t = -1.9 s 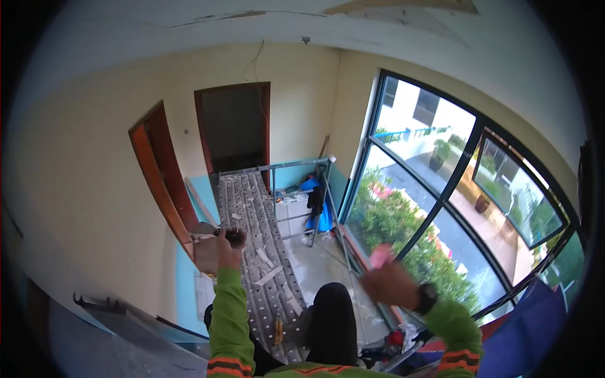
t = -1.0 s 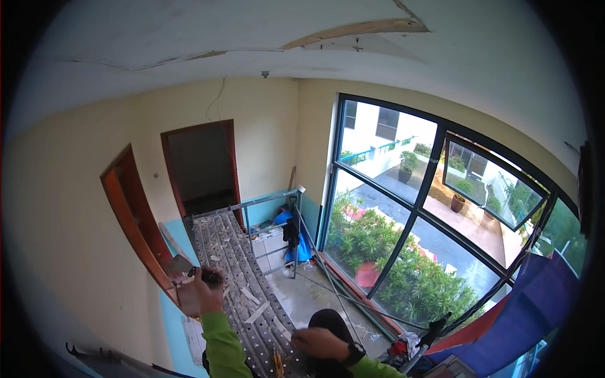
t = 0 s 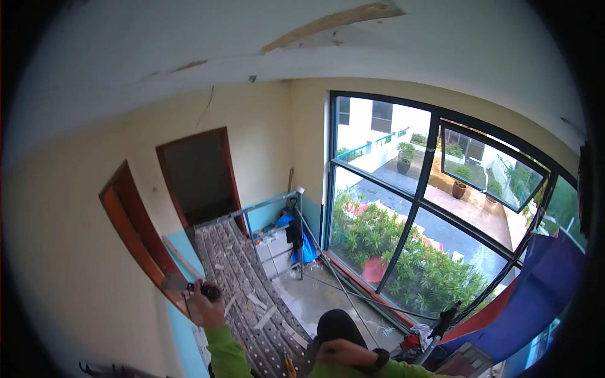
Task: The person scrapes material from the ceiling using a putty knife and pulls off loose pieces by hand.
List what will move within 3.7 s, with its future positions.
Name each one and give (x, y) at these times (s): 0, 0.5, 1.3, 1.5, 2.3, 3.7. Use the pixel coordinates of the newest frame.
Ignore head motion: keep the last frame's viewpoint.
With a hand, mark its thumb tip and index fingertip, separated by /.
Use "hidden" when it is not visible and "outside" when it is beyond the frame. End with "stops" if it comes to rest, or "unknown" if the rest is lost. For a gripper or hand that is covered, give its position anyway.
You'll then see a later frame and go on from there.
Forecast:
putty knife with black handle: (189, 286) (196, 284) (174, 287) hidden hidden (176, 294)
left hand: (196, 282)/(200, 283) (207, 279)/(216, 284) (185, 285)/(193, 281) (189, 284)/(190, 286) (179, 284)/(182, 284) (181, 290)/(187, 288)
right hand: (320, 360)/(319, 360) (381, 362)/(376, 359) (364, 364)/(354, 358) outside (365, 363)/(368, 358) unknown

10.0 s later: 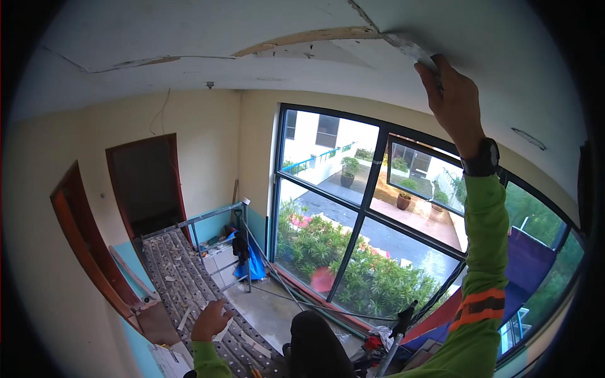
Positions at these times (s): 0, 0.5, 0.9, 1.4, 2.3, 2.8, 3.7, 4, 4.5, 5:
putty knife with black handle: (423, 59) (427, 61) (423, 59) (408, 63) (421, 65) (406, 88) (418, 60) (419, 59) (411, 64) (365, 85)
left hand: (231, 314)/(223, 301) (221, 315)/(213, 304) (220, 315)/(214, 304) (229, 314)/(223, 303) (222, 317)/(217, 307) (220, 316)/(214, 307) (216, 316)/(211, 306) stops
right hand: (419, 69)/(428, 68) (423, 70)/(432, 72) (420, 69)/(429, 73) (414, 74)/(424, 69) (405, 69)/(413, 67) (399, 104)/(403, 100) (409, 69)/(418, 64) (407, 68)/(416, 63) (395, 69)/(404, 67) (365, 90)/(369, 91)

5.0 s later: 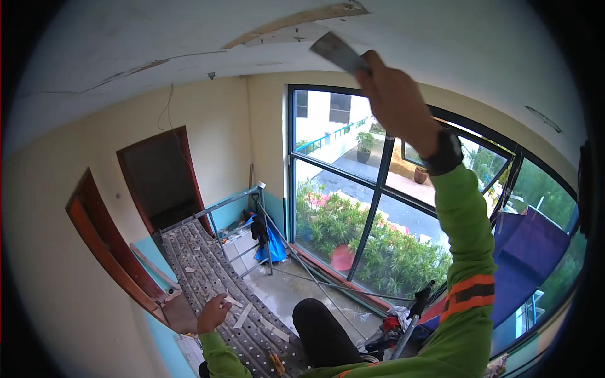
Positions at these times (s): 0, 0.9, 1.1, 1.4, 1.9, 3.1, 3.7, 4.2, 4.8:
putty knife with black handle: (358, 65) (387, 32) (383, 33) (387, 34) hidden hidden hidden hidden hidden
left hand: (231, 305)/(226, 295) (226, 307)/(221, 300) (228, 307)/(224, 298) (233, 305)/(230, 296) (231, 299)/(228, 294) (319, 7)/(313, 20) (334, 12)/(320, 14) (337, 7)/(331, 14) (317, 21)/(314, 27)
right hand: (359, 71)/(364, 71) (387, 43)/(396, 38) (390, 45)/(400, 39) (395, 46)/(405, 38) (381, 104)/(374, 84) (233, 289)/(235, 286) (238, 287)/(242, 285) unknown

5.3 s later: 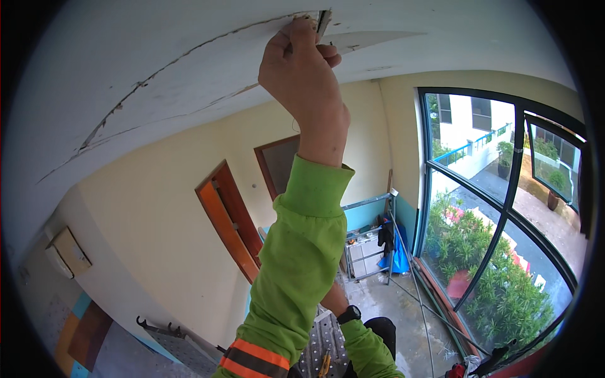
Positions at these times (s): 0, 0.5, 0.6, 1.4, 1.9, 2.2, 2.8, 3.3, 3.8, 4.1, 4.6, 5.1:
putty knife with black handle: hidden hidden hidden hidden hidden hidden hidden hidden hidden hidden (330, 275) (346, 270)
left hand: (309, 26)/(309, 29) (306, 24)/(309, 29) (304, 24)/(308, 30) (301, 38)/(301, 38) (307, 29)/(305, 30) (308, 37)/(308, 36) (311, 20)/(313, 26) (307, 28)/(312, 35) (309, 23)/(308, 27) (307, 24)/(311, 32) (308, 33)/(311, 37) (297, 40)/(304, 45)

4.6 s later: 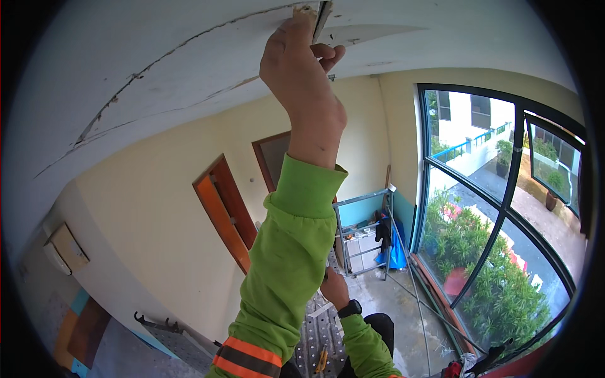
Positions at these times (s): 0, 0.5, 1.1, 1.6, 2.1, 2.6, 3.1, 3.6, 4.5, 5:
putty knife with black handle: (327, 271) (343, 266) (439, 101) (449, 14) (450, 17) (444, 21) (427, 5) outside (444, 85) (399, 73)
left hand: (306, 25)/(309, 29) (295, 32)/(302, 37) (318, 206)/(315, 205) (317, 285)/(315, 280) (314, 290)/(313, 283) (309, 290)/(308, 283) (320, 293)/(320, 287) (319, 292)/(319, 285) (324, 292)/(324, 285) (310, 294)/(310, 287)
right hand: (318, 275)/(325, 275) (337, 271)/(344, 262) (455, 144)/(437, 102) (480, 45)/(447, 10) (463, 42)/(449, 14) (456, 45)/(437, 15) (465, 43)/(418, 10) (462, 20)/outside (443, 109)/(440, 100) (385, 74)/(404, 88)

